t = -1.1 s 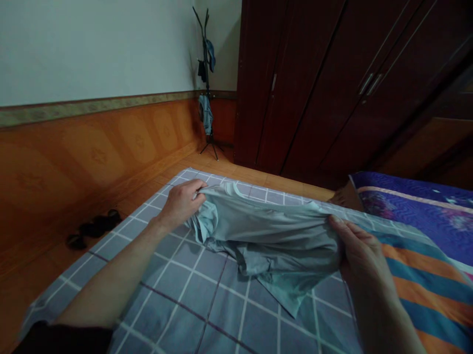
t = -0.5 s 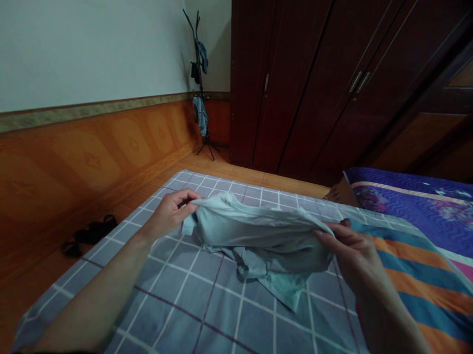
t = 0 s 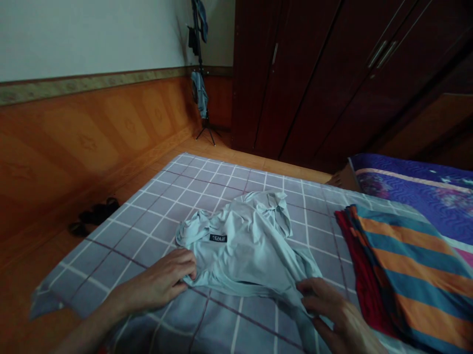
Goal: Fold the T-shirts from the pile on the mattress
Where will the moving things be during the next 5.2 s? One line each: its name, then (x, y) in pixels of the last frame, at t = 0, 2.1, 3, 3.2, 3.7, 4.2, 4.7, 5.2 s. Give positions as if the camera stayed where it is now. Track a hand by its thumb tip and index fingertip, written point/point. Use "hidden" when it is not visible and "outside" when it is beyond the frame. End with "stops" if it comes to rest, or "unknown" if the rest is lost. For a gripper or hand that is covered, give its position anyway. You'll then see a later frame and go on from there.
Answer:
pale blue T-shirt: (250, 248) (302, 193) (255, 249) (255, 249) (261, 226) (262, 221) stops
left hand: (180, 283)/(193, 284) (145, 154)/(160, 151) (207, 208)/(212, 207) (220, 178)/(221, 172) (222, 174)/(221, 166) (221, 167)/(220, 169) (223, 172)/(222, 170) (220, 166)/(218, 170)
right hand: (315, 314)/(303, 315) outside (348, 307)/(337, 285) (323, 222)/(319, 216) (316, 192)/(319, 189) (318, 189)/(321, 189) (317, 190)/(320, 192) (320, 187)/(322, 194)

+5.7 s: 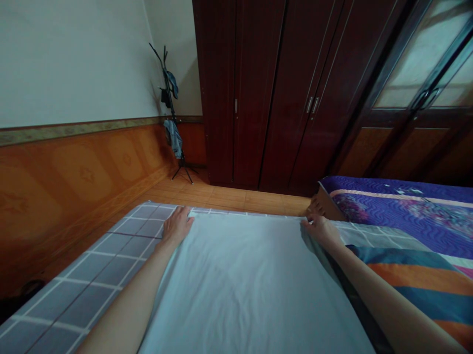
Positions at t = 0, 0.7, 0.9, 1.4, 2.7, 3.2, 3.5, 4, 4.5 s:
pale blue T-shirt: (250, 293) (253, 293) (251, 290) (250, 308) (250, 308) (250, 308) (250, 308) outside outside
left hand: (192, 216)/(191, 212) (204, 219)/(204, 223) (211, 224)/(213, 225) (230, 243)/(229, 225) (237, 276)/(239, 247) (204, 322)/(205, 280) outside/(198, 317) outside outside
right hand: (305, 221)/(307, 223) (295, 226)/(295, 229) (286, 229)/(285, 228) (262, 254)/(260, 233) (266, 244)/(268, 228) (266, 244)/(268, 228) (255, 261)/(258, 237) (244, 301)/(239, 265) (244, 298)/(239, 265)

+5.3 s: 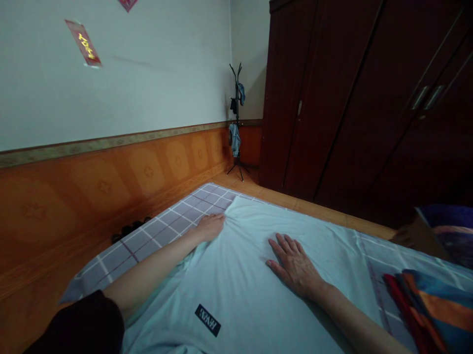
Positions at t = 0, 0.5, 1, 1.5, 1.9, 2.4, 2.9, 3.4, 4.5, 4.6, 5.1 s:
pale blue T-shirt: (259, 285) (266, 269) (273, 262) (275, 271) (275, 271) (275, 271) (275, 271) (275, 271) (252, 302) (252, 302) (253, 296)
left hand: (225, 226)/(228, 224) (238, 201)/(235, 198) (250, 203)/(249, 199) (259, 212)/(255, 200) (265, 217)/(263, 205) (267, 219)/(265, 206) (267, 218)/(265, 207) (266, 217)/(265, 206) outside outside outside
right hand: (269, 262)/(270, 241) (269, 262)/(270, 242) (269, 262)/(270, 241) (317, 234)/(336, 230) (317, 234)/(337, 229) (313, 233)/(334, 228) (331, 287)/(356, 276) outside unknown

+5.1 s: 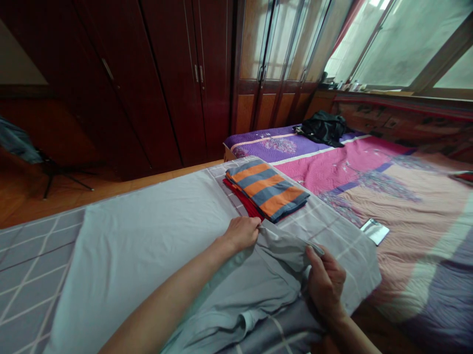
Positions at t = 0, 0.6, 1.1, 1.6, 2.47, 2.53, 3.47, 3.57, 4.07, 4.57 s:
pale blue T-shirt: (170, 265) (170, 262) (171, 261) (175, 262) (171, 267) (170, 270) (161, 270) (160, 261) (166, 254) (167, 255)
left hand: (257, 229)/(259, 229) (251, 218)/(256, 217) (260, 228)/(260, 229) (236, 212)/(242, 210) (251, 225)/(248, 210) (253, 231)/(252, 211) unknown
right hand: (307, 249)/(303, 250) (307, 248)/(303, 246) (307, 249)/(299, 244) (276, 226)/(275, 231) (280, 225)/(280, 228) (281, 227)/(283, 229) (249, 282)/(240, 271) (254, 280)/(248, 273) (279, 306)/(279, 315) (259, 252)/(254, 254)

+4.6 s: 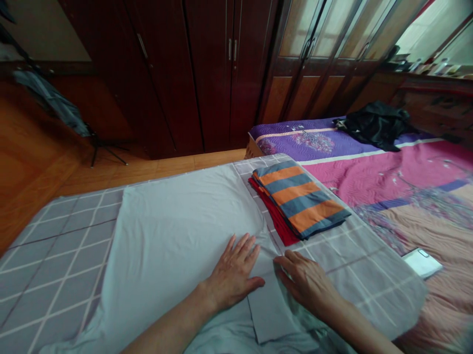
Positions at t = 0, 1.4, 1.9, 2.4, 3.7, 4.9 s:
left hand: (266, 284)/(263, 249) (54, 338)/(55, 309) outside outside (121, 307)/(130, 291) (103, 306)/(109, 305)

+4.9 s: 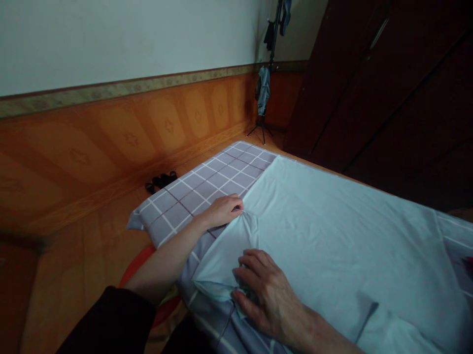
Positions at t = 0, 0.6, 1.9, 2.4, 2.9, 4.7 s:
pale blue T-shirt: (318, 248) (319, 248) (322, 247) (326, 263) (321, 268) (318, 298)
left hand: (241, 211)/(242, 214) (240, 214)/(244, 212) (248, 219)/(255, 203) (255, 279)/(255, 272) (242, 317)/(244, 310) (209, 334)/outside
right hand: (239, 291)/(233, 278) (256, 284)/(251, 291) (238, 293)/(242, 296) (307, 280)/(296, 269) outside outside

